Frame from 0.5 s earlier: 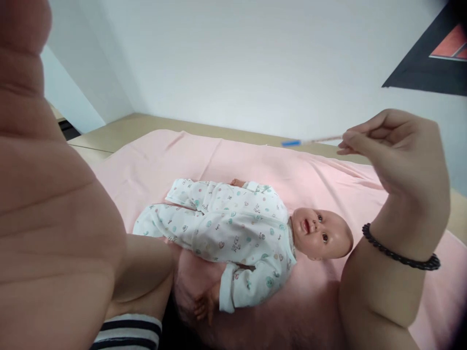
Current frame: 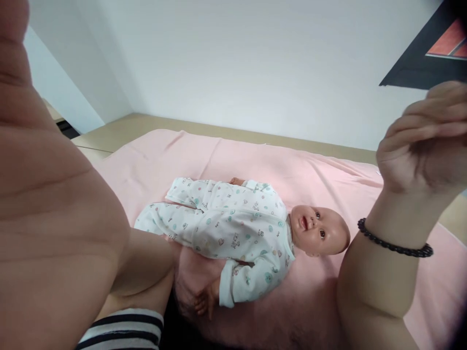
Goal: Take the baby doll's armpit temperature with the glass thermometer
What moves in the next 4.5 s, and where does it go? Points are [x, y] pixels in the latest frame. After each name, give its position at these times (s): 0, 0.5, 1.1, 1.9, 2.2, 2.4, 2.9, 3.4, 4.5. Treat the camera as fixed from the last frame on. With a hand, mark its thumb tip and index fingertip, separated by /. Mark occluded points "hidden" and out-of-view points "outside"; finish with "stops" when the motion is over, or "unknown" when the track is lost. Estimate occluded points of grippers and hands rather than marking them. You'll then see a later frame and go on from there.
glass thermometer with blue end: [304, 145] [299, 151] [296, 117] [292, 134] [290, 136] [283, 133] [280, 132] [276, 133] [269, 141]
right hand: [348, 131]/[352, 114] [339, 139]/[347, 145] [358, 121]/[367, 122] [377, 112]/[369, 126] [369, 110]/[352, 138] [362, 118]/[349, 136] [340, 135]/[352, 128] [353, 131]/[348, 139] [333, 145]/[336, 155]

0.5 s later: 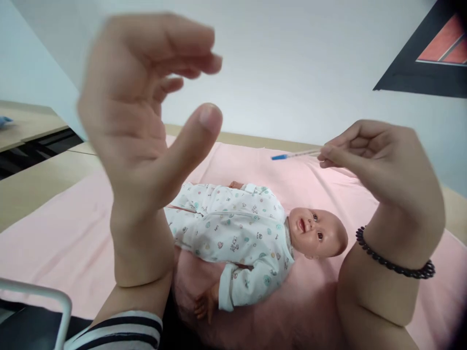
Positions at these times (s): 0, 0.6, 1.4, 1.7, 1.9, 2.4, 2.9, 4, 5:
glass thermometer with blue end: [296, 155] [291, 123] [286, 140] [284, 142] [278, 139] [275, 139] [272, 139] [265, 147] [290, 181]
white patterned baby onesie: [230, 231] [230, 231] [230, 231] [230, 231] [230, 231] [230, 231] [230, 231] [230, 231] [250, 230]
left hand: [233, 115]/[224, 42] [248, 131]/[252, 103] [252, 144]/[252, 143] [241, 126]/[238, 153] [237, 126]/[240, 141] [233, 130]/[246, 118] [237, 126]/[241, 139] [239, 136]/[234, 146] [274, 220]/[274, 225]
right hand: [332, 143]/[340, 149] [347, 127]/[356, 127] [361, 119]/[356, 131] [355, 117]/[342, 142] [348, 124]/[339, 141] [330, 140]/[340, 134] [341, 136]/[337, 144] [323, 150]/[328, 158] [301, 209]/[283, 198]

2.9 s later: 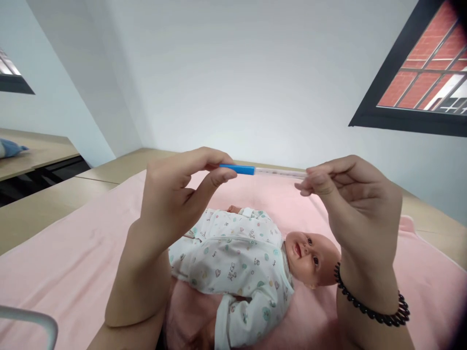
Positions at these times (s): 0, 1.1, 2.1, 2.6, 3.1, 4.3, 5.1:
glass thermometer with blue end: [264, 171] [259, 176] [285, 205] [292, 213] stops
white patterned baby onesie: [231, 261] [231, 261] [245, 255] [243, 251] [239, 250] [239, 267] [237, 267]
left hand: [235, 170]/[238, 179] [237, 174]/[233, 180] [271, 245]/[272, 251] [268, 258]/[268, 263] [264, 258]/[261, 264] [254, 255]/[257, 252] [249, 246]/[249, 248]
right hand: [310, 175]/[309, 180] [300, 184]/[306, 190] [295, 234]/[277, 222] [282, 245]/[281, 258] [280, 251]/[278, 259] [273, 257]/[276, 262] [274, 252]/[279, 262]

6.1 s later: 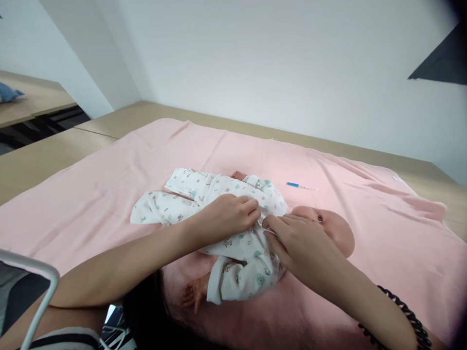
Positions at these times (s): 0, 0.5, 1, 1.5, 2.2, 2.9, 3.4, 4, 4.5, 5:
left hand: [244, 212]/[244, 220] [232, 218]/[233, 217] [221, 212]/[221, 216] [228, 204]/[228, 210] [224, 206]/[224, 210] [209, 246]/[212, 254] unknown
right hand: [278, 235]/[277, 243] [277, 246]/[272, 252] [281, 249]/[278, 257] [284, 249]/[280, 258] [283, 248]/[282, 258] [291, 263]/[291, 278] [280, 252]/[281, 254] [289, 214]/[291, 213] [327, 189]/[326, 184] [316, 192]/[319, 189]

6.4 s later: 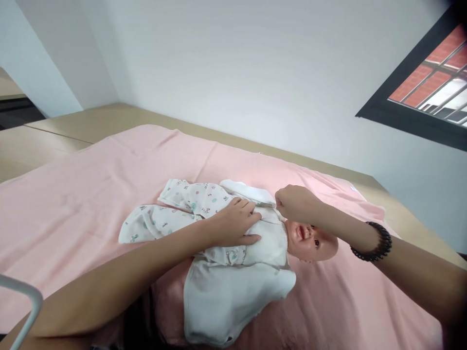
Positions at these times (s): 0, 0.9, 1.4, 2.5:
left hand: [260, 238]/[253, 224] [260, 238]/[254, 222] [260, 238]/[254, 222] [239, 200]/[245, 189]
right hand: [290, 207]/[288, 214] [247, 197]/[257, 198] unknown

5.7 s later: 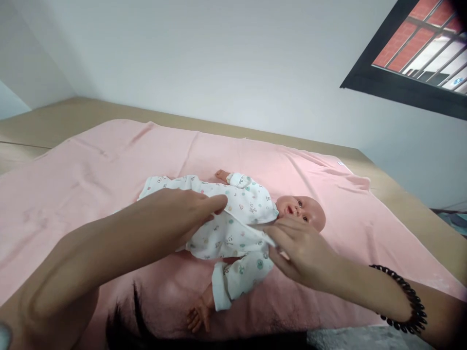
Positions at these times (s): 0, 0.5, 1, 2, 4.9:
right hand: [273, 240]/[270, 243] [256, 185]/[255, 177] [234, 185]/[239, 183] [253, 196]/[238, 185] unknown

